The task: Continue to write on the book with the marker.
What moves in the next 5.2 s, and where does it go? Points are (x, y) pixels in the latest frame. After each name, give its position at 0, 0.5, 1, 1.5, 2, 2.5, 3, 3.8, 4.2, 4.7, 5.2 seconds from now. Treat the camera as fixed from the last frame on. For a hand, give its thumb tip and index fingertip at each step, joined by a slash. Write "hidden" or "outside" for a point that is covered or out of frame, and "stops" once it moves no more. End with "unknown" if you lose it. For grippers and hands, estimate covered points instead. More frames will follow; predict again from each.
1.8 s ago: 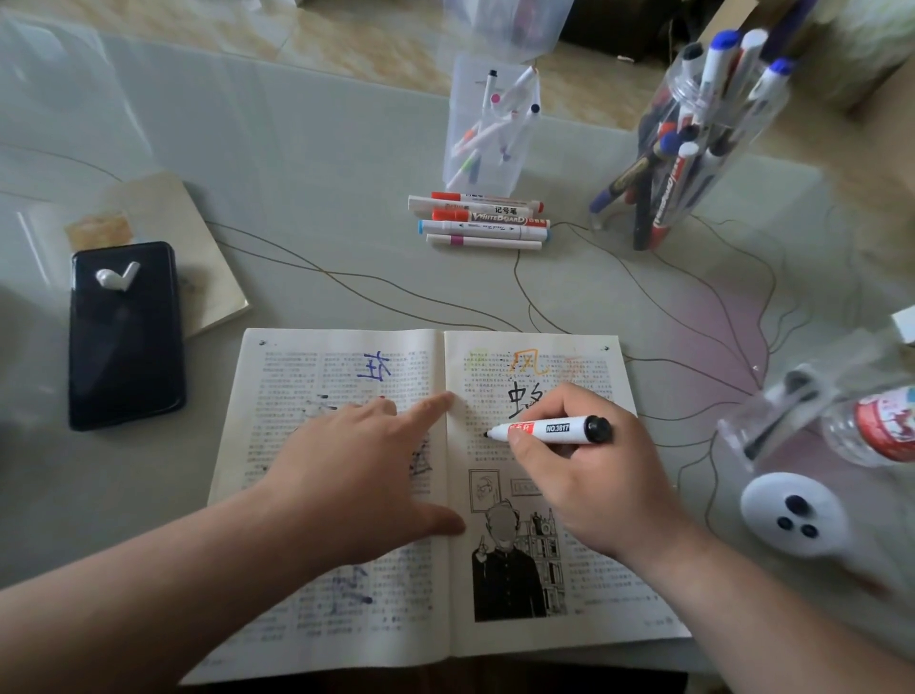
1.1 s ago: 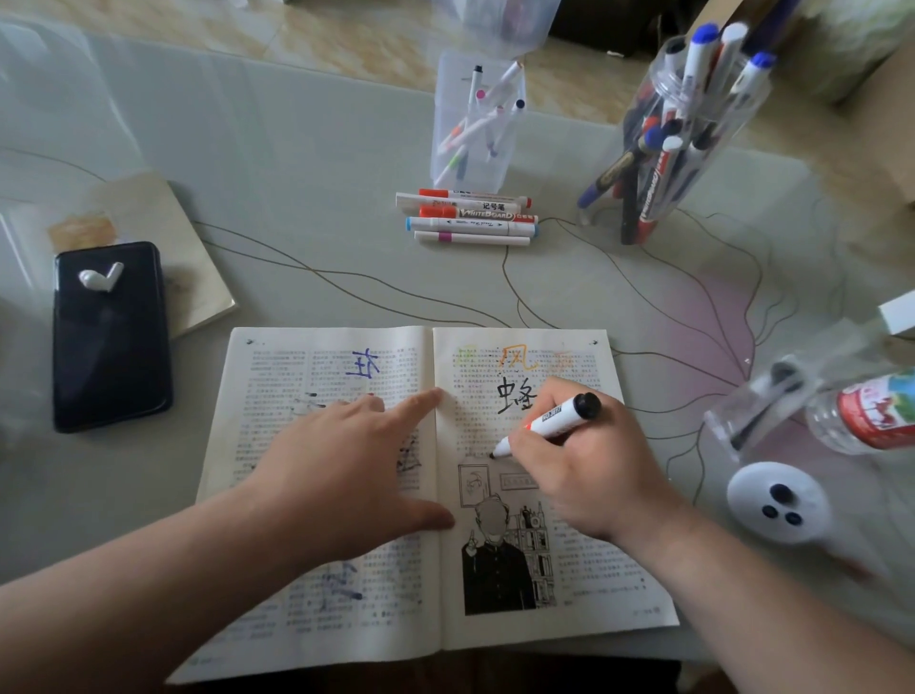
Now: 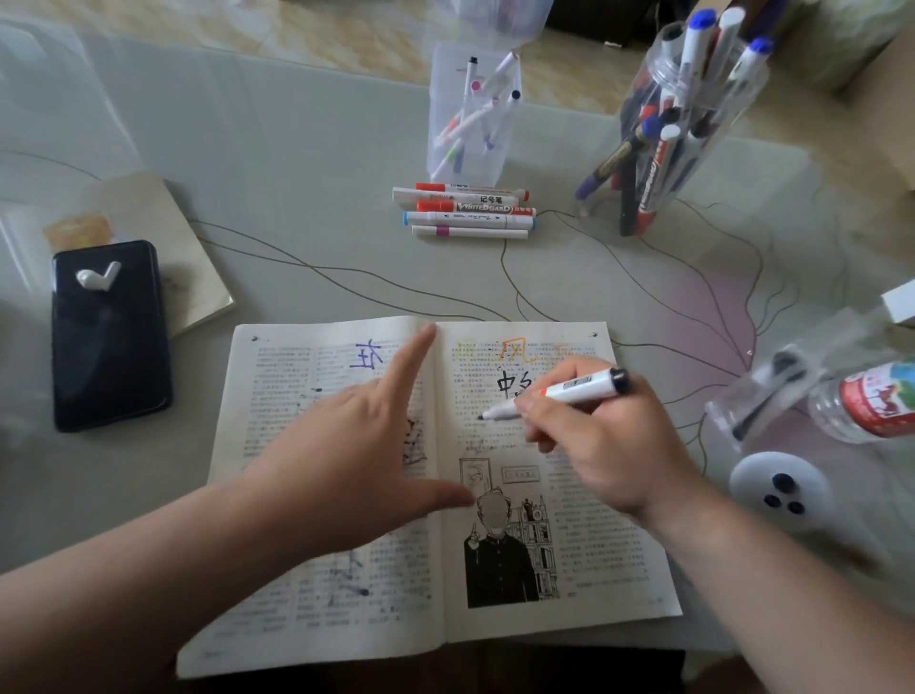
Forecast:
white whiteboard marker with black cap: (555, 396) (573, 404) (551, 400) (531, 401) (624, 395) hidden hidden hidden hidden hidden hidden
white art marker with light blue end: (467, 220) (467, 220) (467, 220) (467, 220) (467, 220) (467, 220) (467, 220) (467, 220) (467, 220) (457, 216) (587, 548)
left hand: (492, 493)/(433, 307) (532, 528)/(495, 307) (488, 424)/(472, 405) (439, 352)/(430, 386) (516, 347)/(496, 364) unknown
right hand: (519, 393)/(528, 409) (531, 417)/(527, 413) (524, 405)/(510, 389) (538, 399)/(520, 397) (603, 401)/(628, 394) unknown

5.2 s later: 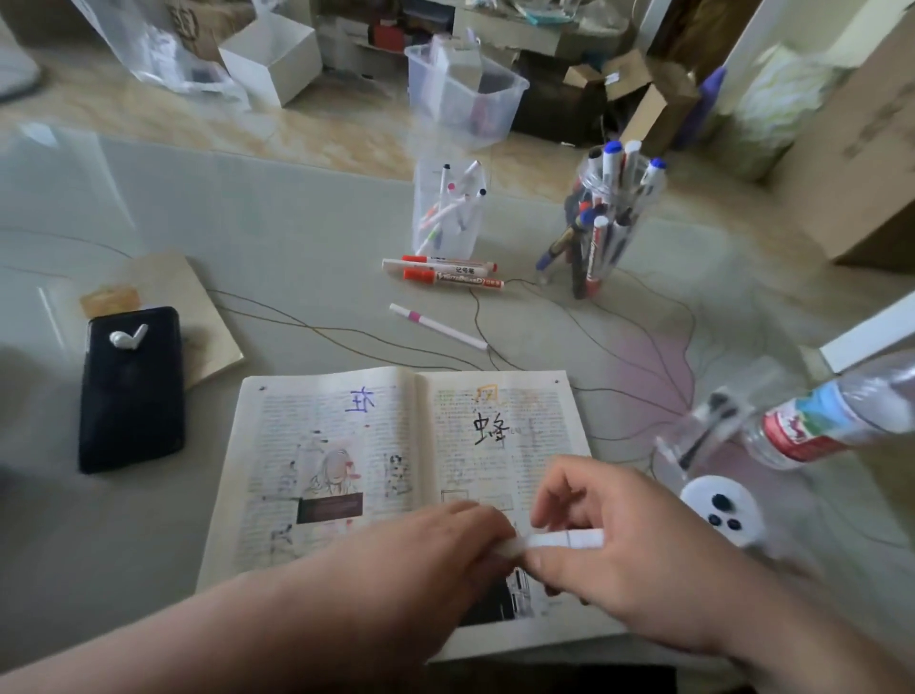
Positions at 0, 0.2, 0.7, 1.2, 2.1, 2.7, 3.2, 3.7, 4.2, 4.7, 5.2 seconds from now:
white art marker with light blue end: (543, 541) (555, 517) (595, 418) (554, 436) (561, 435) (555, 447) (565, 437) (564, 423) (523, 475) (526, 440) (524, 489)
left hand: (531, 536)/(511, 543) (537, 535)/(503, 549) (495, 535)/(492, 452) (470, 571)/(482, 446) (470, 574)/(481, 449) (470, 569)/(481, 446) (473, 566)/(484, 443) (458, 492)/(461, 418) (456, 522)/(487, 439) (467, 541)/(500, 444) (489, 501)/(484, 518)
right hand: (517, 552)/(536, 525) (541, 533)/(547, 525) (567, 407)/(550, 414) (509, 446)/(519, 447) (519, 441)/(529, 447) (510, 453)/(530, 464) (521, 440)/(537, 454) (523, 431)/(533, 432) (478, 496)/(483, 480) (470, 474)/(471, 487) (525, 496)/(506, 471)

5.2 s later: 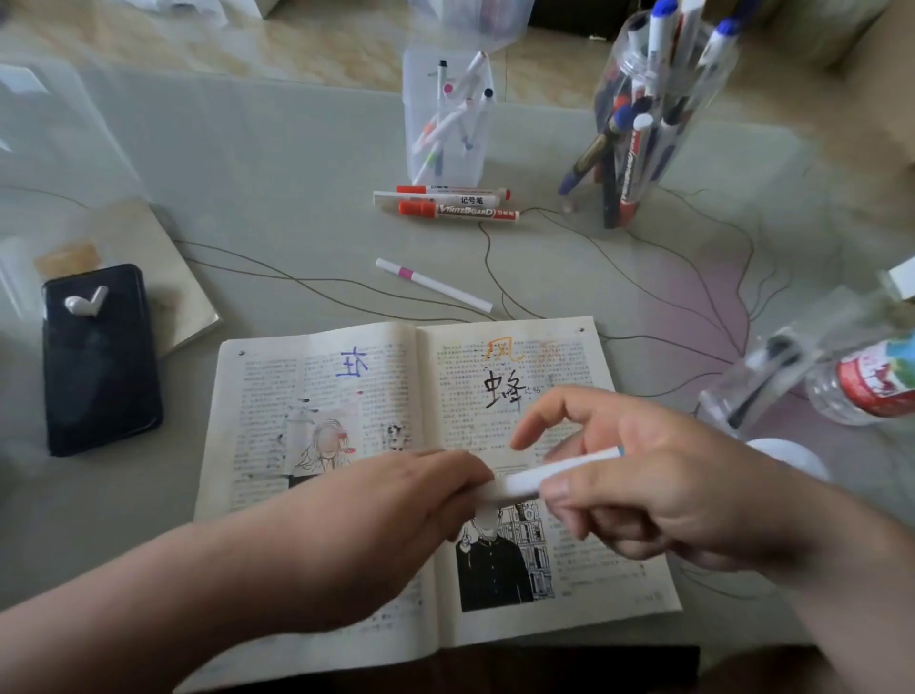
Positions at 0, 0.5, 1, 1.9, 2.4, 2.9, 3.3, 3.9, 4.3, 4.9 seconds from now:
white art marker with light blue end: (540, 478) (578, 473) (593, 402) (585, 419) (586, 419) (582, 427) (579, 437) (591, 442) (542, 452) (537, 461)
left hand: (497, 491)/(493, 508) (547, 510)/(536, 502) (483, 534)/(458, 371) (476, 532)/(451, 376) (476, 531)/(451, 374) (475, 531)/(452, 374) (478, 531)/(452, 374) (525, 560)/(487, 349) (480, 493)/(488, 411) (484, 513)/(515, 413)
right hand: (542, 489)/(518, 456) (521, 487)/(536, 497) (547, 404)/(557, 417) (532, 418)/(551, 427) (532, 419)/(555, 430) (528, 428)/(554, 436) (519, 444)/(549, 455) (523, 454)/(529, 455) (503, 477)/(501, 447) (547, 442)/(542, 451)

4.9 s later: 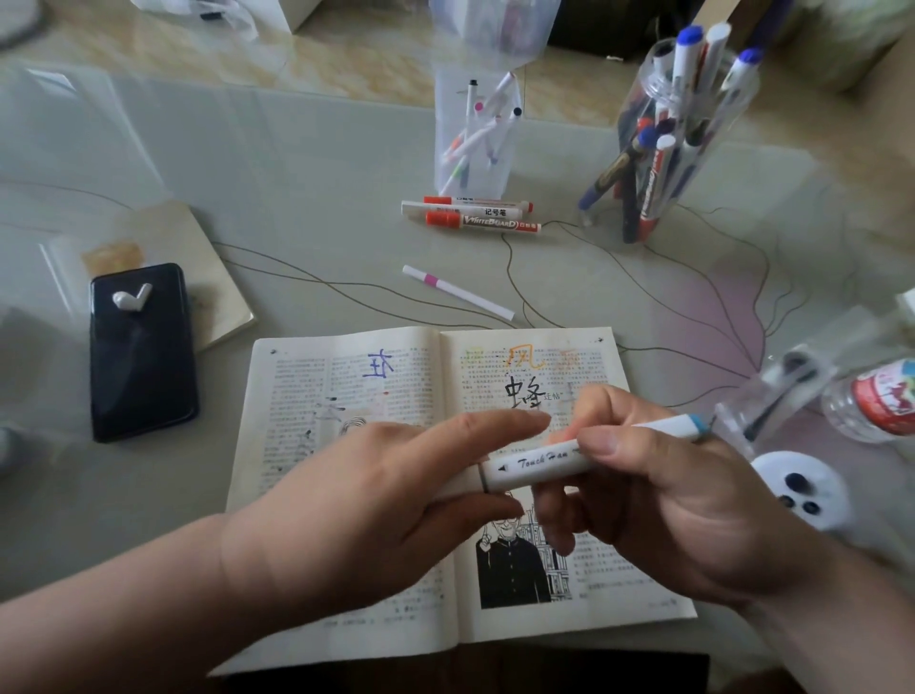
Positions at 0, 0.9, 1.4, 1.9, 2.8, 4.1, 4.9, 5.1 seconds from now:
white art marker with light blue end: (569, 456) (526, 475) (668, 422) hidden hidden hidden hidden hidden
thin white pen with pink band: (457, 292) (457, 292) (457, 292) (457, 292) (457, 292) (516, 340) (571, 441) (576, 453)
left hand: (518, 504)/(548, 411) (479, 408)/(448, 471) (593, 389)/(541, 418) unknown
right hand: (580, 438)/(572, 448) (535, 488)/(562, 480) (676, 423)/(708, 418) unknown

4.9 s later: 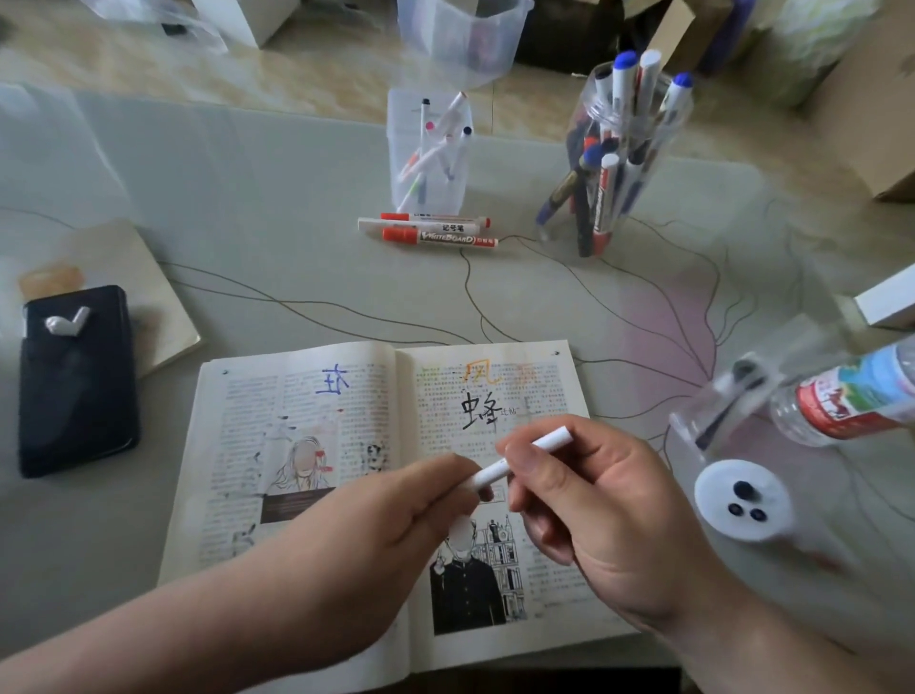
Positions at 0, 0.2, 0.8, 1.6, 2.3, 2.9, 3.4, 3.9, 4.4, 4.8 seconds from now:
thin white pen with pink band: (512, 462) (517, 474) (585, 419) (563, 441) (553, 440) (547, 449) (559, 441) (566, 431) (553, 450) (565, 434)
left hand: (475, 484)/(483, 492) (482, 501)/(502, 493) (381, 497)/(429, 482) (437, 544)/(426, 540) (439, 530)/(427, 545) (446, 515)/(423, 524) (441, 516)/(419, 524) (441, 519)/(421, 528) stops
right hand: (510, 452)/(503, 470) (508, 471)/(485, 488) (548, 410)/(548, 424) (517, 447)/(522, 453) (513, 447)/(518, 453) (505, 454)/(513, 468) (511, 449)/(527, 461) (522, 437)/(539, 451) (506, 459)/(525, 471) (523, 445)/(541, 458)

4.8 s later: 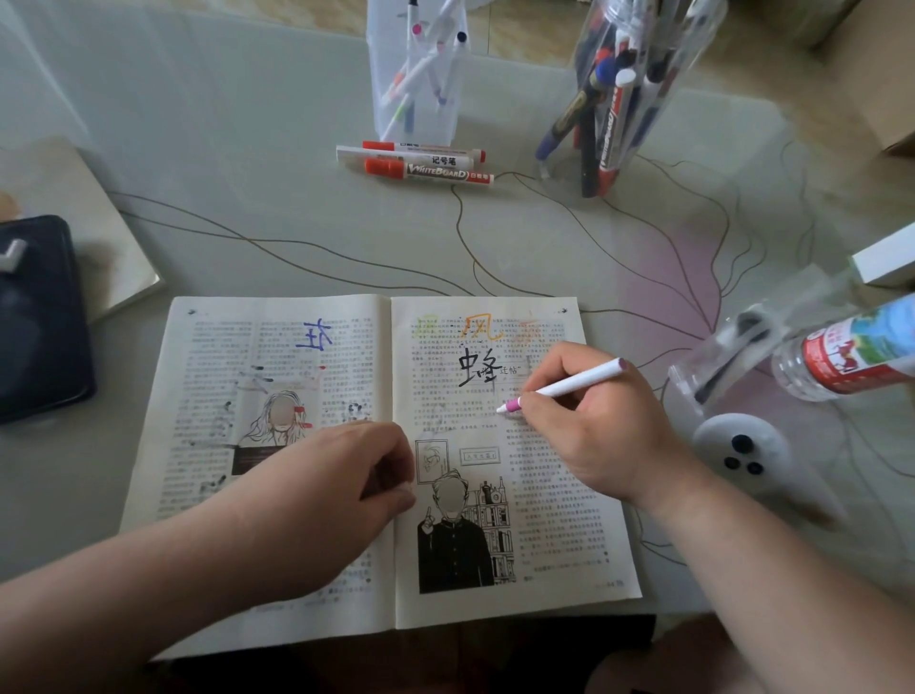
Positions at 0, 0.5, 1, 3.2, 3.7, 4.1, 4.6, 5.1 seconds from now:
thin white pen with pink band: (562, 386) (562, 383) (564, 423) hidden hidden hidden hidden hidden
whiteboard marker with red cap: (429, 172) (429, 172) (429, 172) (429, 172) (429, 172) (429, 172) (431, 201) (506, 499)
left hand: (424, 478)/(409, 484) (432, 458)/(429, 461) (435, 477)/(433, 468) unknown
right hand: (517, 397)/(536, 410) (511, 388)/(525, 398) (514, 442)/(510, 438) outside (591, 396)/(606, 416) (477, 226)/(482, 194) (468, 230)/(469, 229) (528, 502)/(513, 476)

